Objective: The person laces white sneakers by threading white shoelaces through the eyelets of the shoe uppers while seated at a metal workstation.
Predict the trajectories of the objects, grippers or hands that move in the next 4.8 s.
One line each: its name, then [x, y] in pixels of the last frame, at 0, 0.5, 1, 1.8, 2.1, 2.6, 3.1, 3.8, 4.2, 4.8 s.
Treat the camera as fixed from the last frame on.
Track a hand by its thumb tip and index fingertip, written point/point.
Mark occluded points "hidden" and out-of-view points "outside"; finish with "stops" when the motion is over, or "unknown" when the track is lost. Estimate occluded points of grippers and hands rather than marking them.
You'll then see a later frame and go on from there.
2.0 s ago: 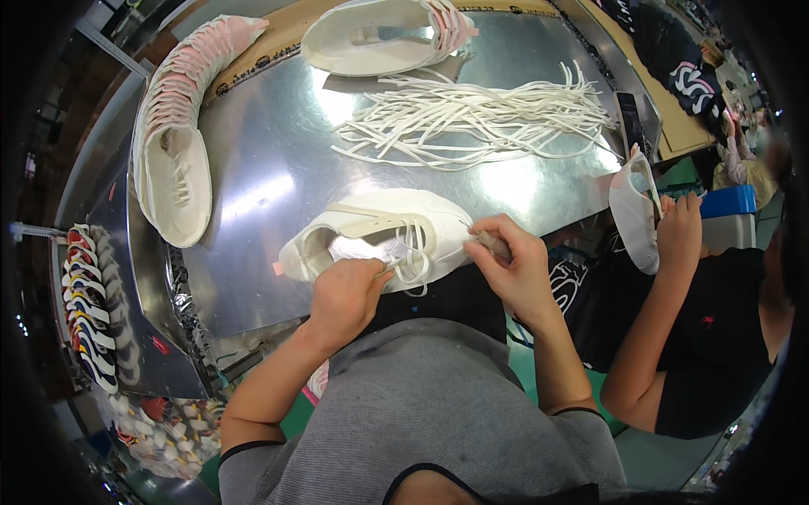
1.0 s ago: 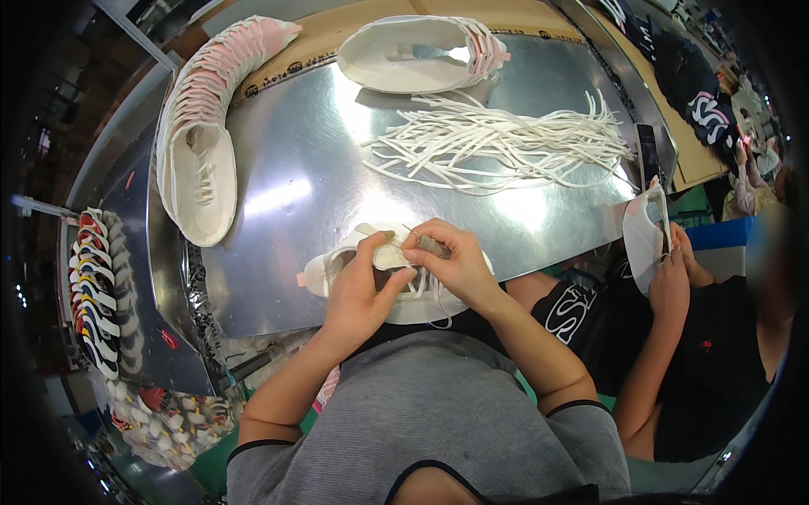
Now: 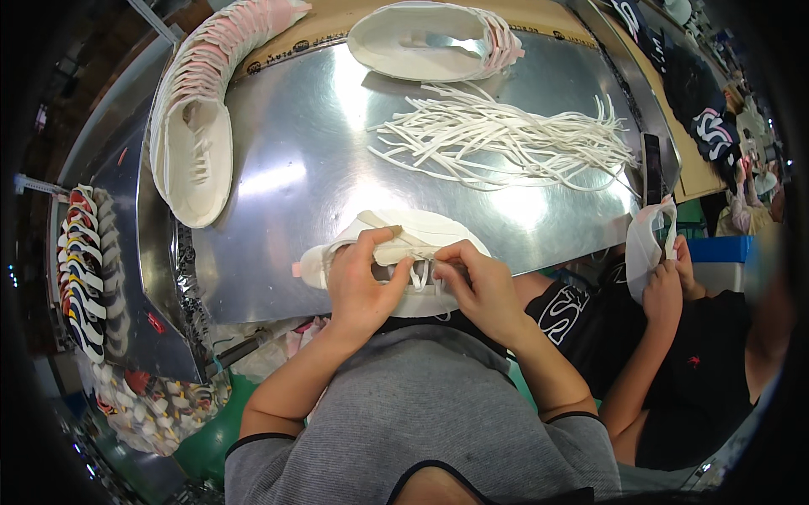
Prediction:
white sneaker upper: [394, 256] [392, 256] [403, 255] [404, 247] [406, 249] [411, 249] [404, 240] [412, 203] [422, 196] [432, 208]
white shoelace: [421, 271] [414, 270] [426, 267] [431, 249] [431, 253] [430, 254] [428, 243] [441, 220] [440, 227] [448, 236]
small lacing awl: [453, 266] [456, 247] [458, 230] [456, 263] [455, 277] [452, 233] [471, 276] [485, 256] hidden hidden
left hand: [404, 263]/[390, 235] [394, 268]/[390, 230] [377, 266]/[382, 239] [401, 244]/[390, 213] [404, 244]/[393, 219] [408, 242]/[398, 218] [405, 262]/[391, 216] [412, 255]/[427, 247] [411, 248]/[422, 235] [424, 253]/[433, 240]
right hand: [439, 269]/[442, 259] [423, 259]/[426, 243] [446, 233]/[454, 221] [428, 284]/[424, 274] [442, 287]/[444, 270] [440, 238]/[448, 230] [456, 274]/[466, 261] [463, 252]/[466, 237] [457, 260]/[426, 279] [460, 262]/[429, 268]

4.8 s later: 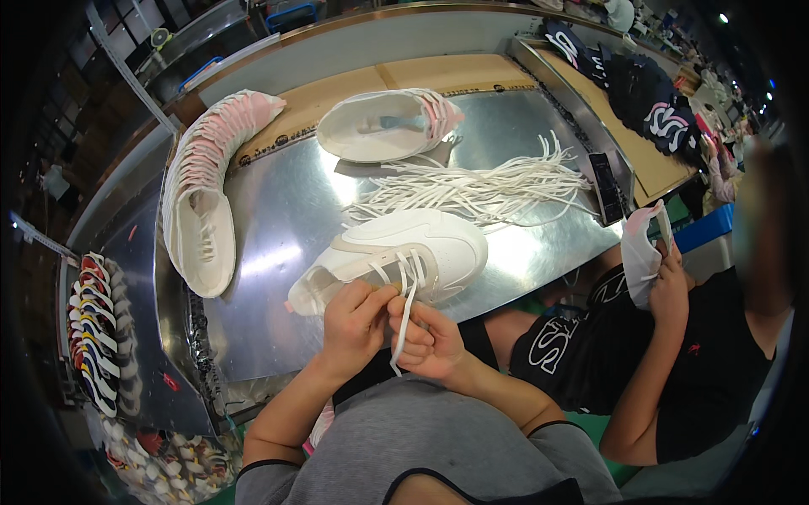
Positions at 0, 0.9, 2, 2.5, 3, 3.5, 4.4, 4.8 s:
white sneaker upper: [389, 265] [379, 287] [384, 292] [389, 291] [391, 294] [404, 294] [389, 300] [392, 303]
white shoelace: [406, 285] [401, 281] [394, 291] [383, 303] [394, 322] [438, 296] [412, 306] [415, 314]
small lacing awl: hidden [422, 272] hidden hidden hidden [527, 214] [436, 285] [429, 296]
left hand: [391, 302]/[395, 290] [400, 306]/[391, 290] [384, 315]/[378, 311] [375, 320]/[376, 317] [385, 322]/[384, 319] [401, 329]/[404, 321] [399, 306]/[386, 282] [406, 303]/[392, 281]
right hand: [418, 304]/[391, 311] [409, 276]/[411, 265] [399, 315]/[408, 301] [390, 314]/[388, 300] [397, 309]/[393, 297] [502, 214]/[504, 207] [418, 292]/[416, 282] [420, 298]/[416, 285]

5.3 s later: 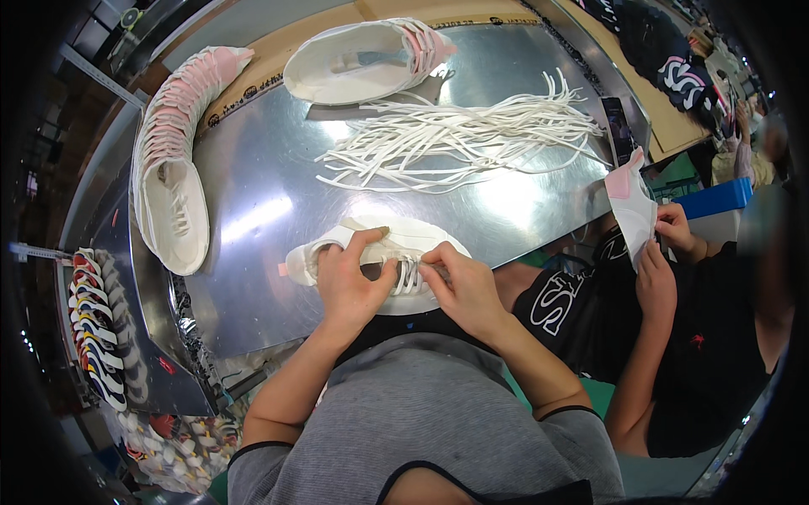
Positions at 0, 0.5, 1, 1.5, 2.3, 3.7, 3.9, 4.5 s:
white sneaker upper: [379, 261] [386, 254] [380, 253] [378, 258] [385, 250] [399, 248] [397, 246] [392, 245]
white shoelace: [407, 274] [392, 264] [378, 254] [369, 256] [368, 253] [418, 252] [416, 245] [413, 247]
small lacing awl: [439, 270] hidden hidden hidden hidden [439, 283] [438, 265] [433, 286]
left hand: [390, 265]/[379, 236] [381, 265]/[377, 237] [356, 244]/[343, 210] [348, 269]/[346, 229] [345, 239]/[337, 205] [389, 275]/[387, 263] [397, 281]/[396, 264] [400, 278]/[390, 263]
right hand: [422, 269]/[430, 261] [375, 251]/[378, 240] [389, 242]/[396, 228] [390, 234]/[393, 223] [372, 259]/[375, 254] [410, 284]/[414, 288] [411, 268]/[414, 269] [424, 288]/[432, 282]

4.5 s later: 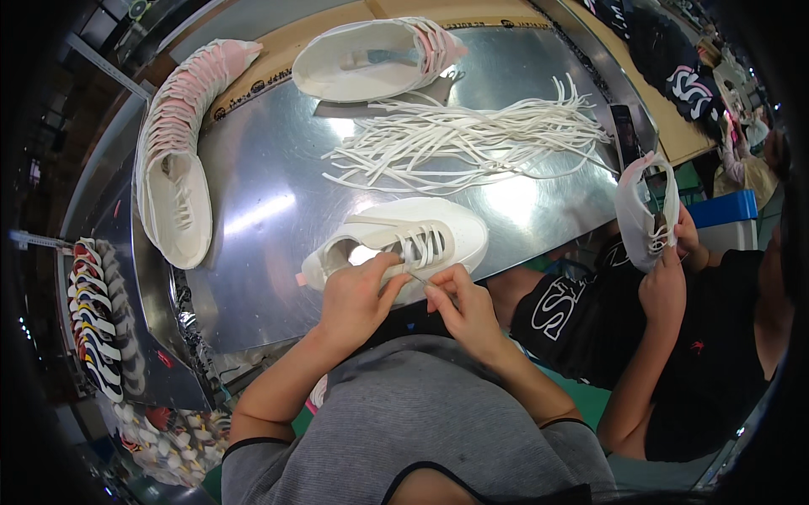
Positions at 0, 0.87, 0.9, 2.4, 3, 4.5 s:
white sneaker upper: [397, 246] [390, 273] [391, 273] [369, 272] [384, 290] [174, 206]
white shoelace: [417, 249] [420, 282] [420, 283] [391, 278] [405, 306] [172, 207]
small lacing awl: [436, 289] [442, 238] [442, 238] [451, 288] [442, 321] hidden
left hand: [404, 280]/[394, 265] [384, 303]/[403, 298] [387, 307]/[405, 301] [371, 285]/[380, 265] [379, 302]/[398, 279] [199, 202]/[187, 183]
right hand: [427, 291]/[436, 285] [433, 243]/[439, 232] [432, 242]/[438, 231] [424, 287]/[427, 280] [414, 333]/[418, 329] [365, 200]/[371, 189]

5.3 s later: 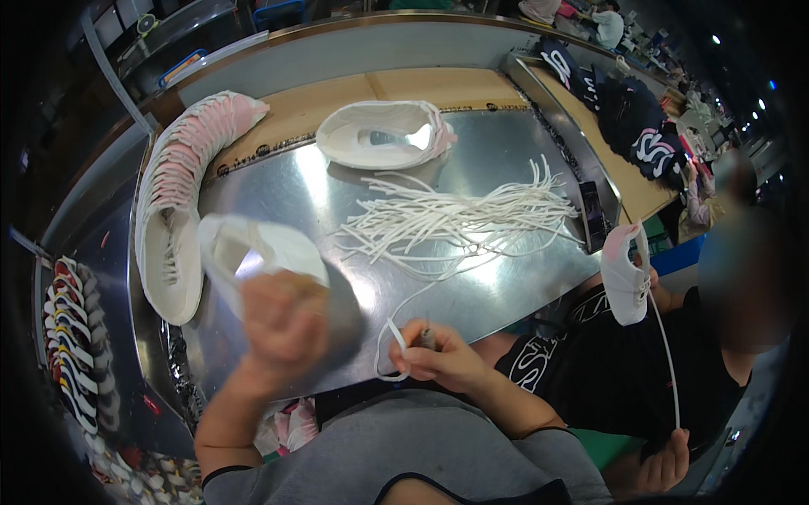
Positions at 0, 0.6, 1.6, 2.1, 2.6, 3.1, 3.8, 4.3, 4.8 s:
small lacing awl: [427, 336] [370, 310] [382, 320] [388, 331] hidden hidden [383, 315] [458, 410] [374, 315]
white sneaker upper: [262, 263] [302, 325] [325, 321] [331, 324] [331, 328] [333, 309] [319, 281] [308, 278] [331, 318]
white shoelace: [394, 322] [452, 328] [455, 324] [399, 372] [377, 355] [391, 355] [404, 363] [400, 365] [364, 324]
left hand: [310, 307]/[322, 293] [275, 328]/[265, 319] [348, 322]/[353, 310] [351, 327]/[354, 319] [359, 338]/[353, 322] [334, 328]/[328, 309] [328, 321]/[326, 307] [306, 309]/[301, 289] [349, 340]/[345, 323]
right hand: [406, 360]/[403, 353] [347, 317]/[346, 319] [364, 328]/[368, 332] [380, 330]/[378, 322] [378, 319]/[373, 308] [384, 310]/[396, 284] [359, 322]/[361, 321] [444, 418]/[441, 410] [356, 322]/[358, 311]

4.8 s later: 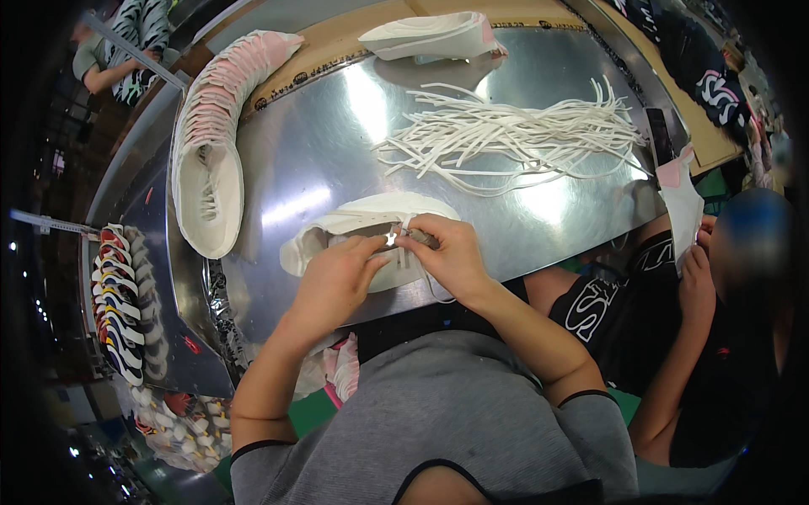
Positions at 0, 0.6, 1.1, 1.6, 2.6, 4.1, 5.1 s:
small lacing awl: [418, 236] [439, 263] [460, 237] [481, 210] [486, 225] [466, 226] [449, 237]
white sneaker upper: [367, 237] [376, 236] [384, 244] [380, 230] [390, 230] [390, 241] [389, 254]
white shoelace: [407, 246] [407, 224] [450, 222] [435, 275] [416, 266] [398, 243] [433, 267]
left hand: [388, 264]/[385, 245] [402, 239]/[394, 241] [408, 264]/[414, 244] [393, 268]/[397, 256] [376, 233]/[371, 228] [359, 259]/[359, 257] [416, 239]/[419, 247]
right hand: [398, 244]/[402, 232] [429, 264]/[437, 256] [412, 252]/[424, 242] [448, 235]/[471, 203] [453, 230]/[472, 219] [448, 227]/[456, 216] [428, 245]/[439, 219]

